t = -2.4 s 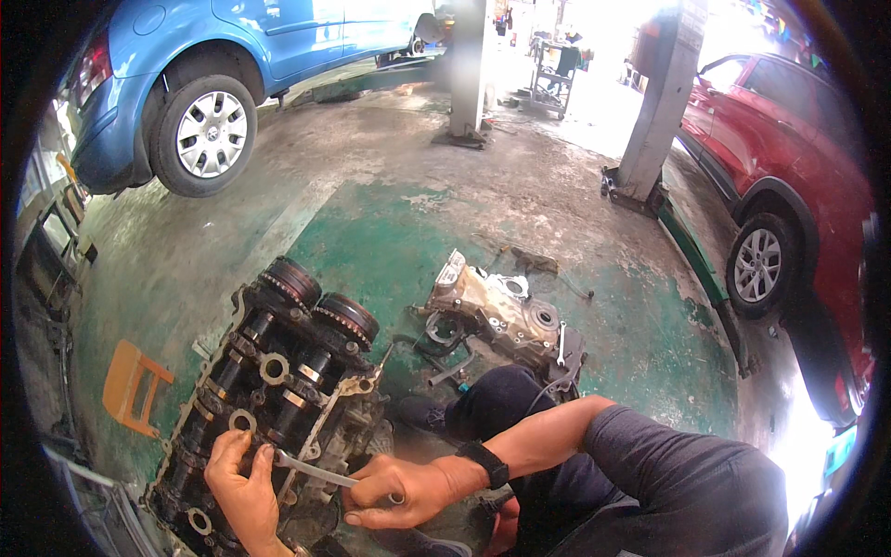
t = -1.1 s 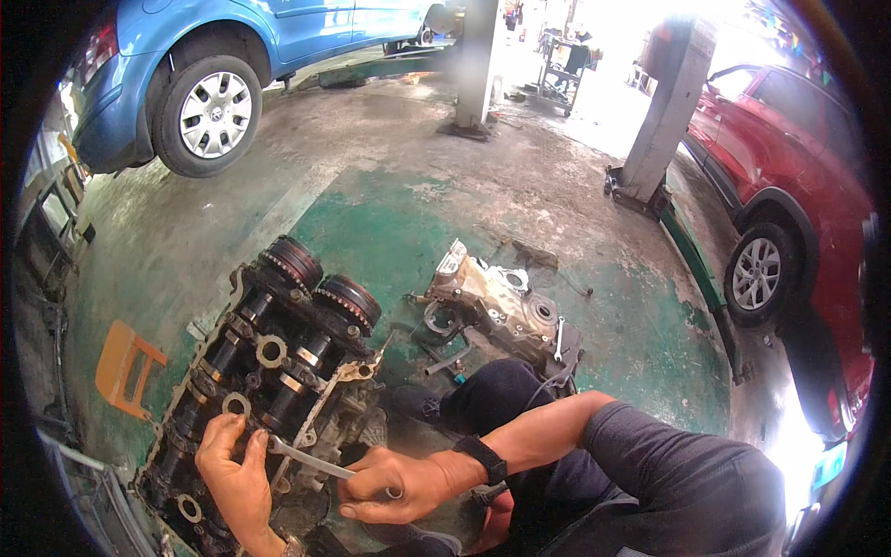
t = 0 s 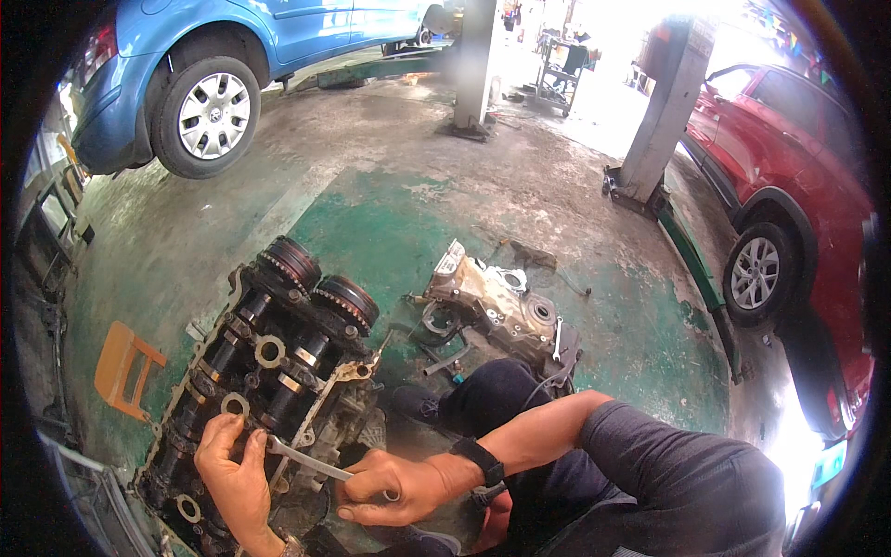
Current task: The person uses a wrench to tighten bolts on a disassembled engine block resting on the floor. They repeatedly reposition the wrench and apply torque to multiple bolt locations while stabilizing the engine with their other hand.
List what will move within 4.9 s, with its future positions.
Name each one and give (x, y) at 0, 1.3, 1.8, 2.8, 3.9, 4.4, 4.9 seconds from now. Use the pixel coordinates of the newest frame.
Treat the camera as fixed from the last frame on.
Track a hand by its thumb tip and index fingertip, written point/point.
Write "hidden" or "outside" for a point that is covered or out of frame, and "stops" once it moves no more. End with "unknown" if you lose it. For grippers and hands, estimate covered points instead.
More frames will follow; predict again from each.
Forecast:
left hand: (260, 438)/(242, 422) (266, 438)/(244, 426) (250, 437)/(219, 411) (253, 438)/(227, 412) (255, 437)/(243, 430) (258, 440)/(240, 424) (261, 438)/(238, 422)

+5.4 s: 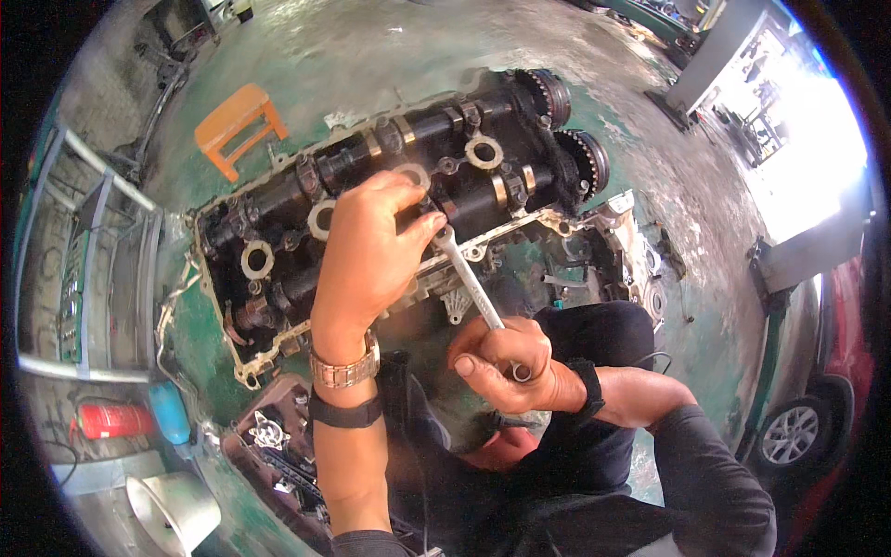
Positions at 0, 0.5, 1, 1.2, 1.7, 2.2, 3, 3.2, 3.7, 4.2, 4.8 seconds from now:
silver combination wrench: (482, 301) (480, 299) (469, 307) (483, 300) (512, 249) (508, 247) (484, 235) (481, 243) (489, 249) (496, 250) (497, 253)
left hand: (434, 217)/(418, 191) (418, 208)/(419, 192) (417, 213)/(416, 190) (413, 216)/(410, 192) (415, 223)/(411, 194) (419, 226)/(412, 194) (402, 238)/(393, 196) (398, 240)/(392, 200) stops
right hand: (454, 367)/(469, 364) (453, 366)/(486, 370) (436, 379)/(459, 377) (466, 383)/(472, 361) (585, 247)/(526, 264) (578, 232)/(528, 249) (534, 209)/(497, 232) (530, 219)/(495, 239) (532, 228)/(498, 247) (539, 231)/(505, 253) (543, 239)/(509, 261)

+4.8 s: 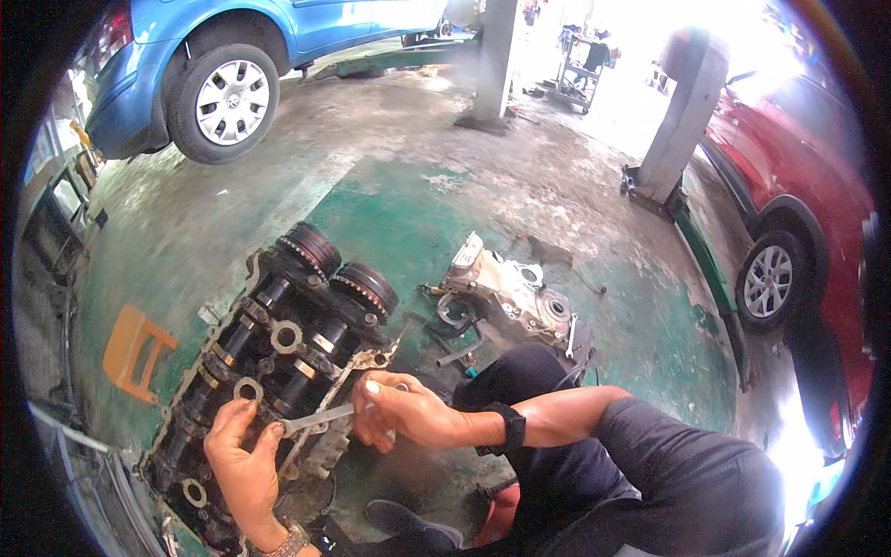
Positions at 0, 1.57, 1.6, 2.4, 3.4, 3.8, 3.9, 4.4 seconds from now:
right hand: (367, 380)/(357, 407) (369, 408)/(365, 437) (369, 409)/(365, 437) (370, 414)/(364, 435) (379, 374)/(368, 408) stops

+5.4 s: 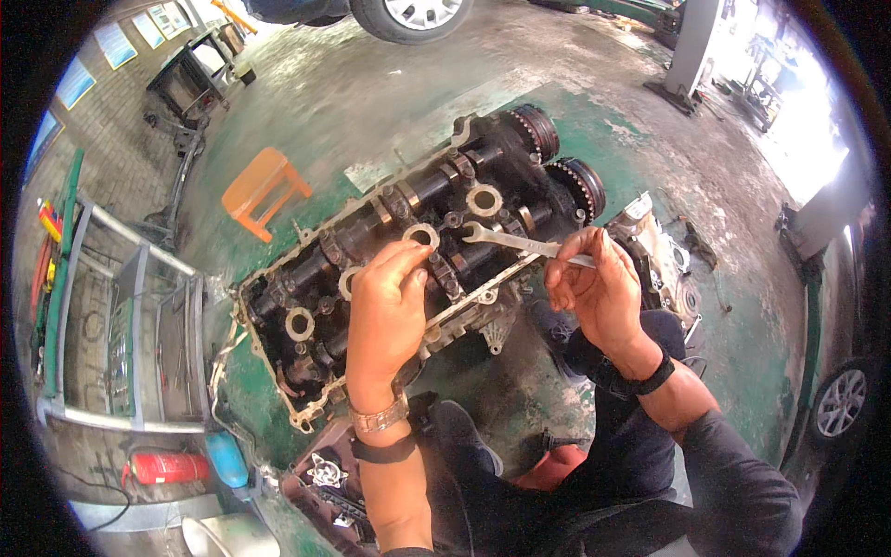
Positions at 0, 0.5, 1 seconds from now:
silver combination wrench: (533, 246) (506, 256) (501, 257)
right hand: (601, 231)/(562, 256) (575, 228)/(536, 257) (563, 224)/(525, 250)

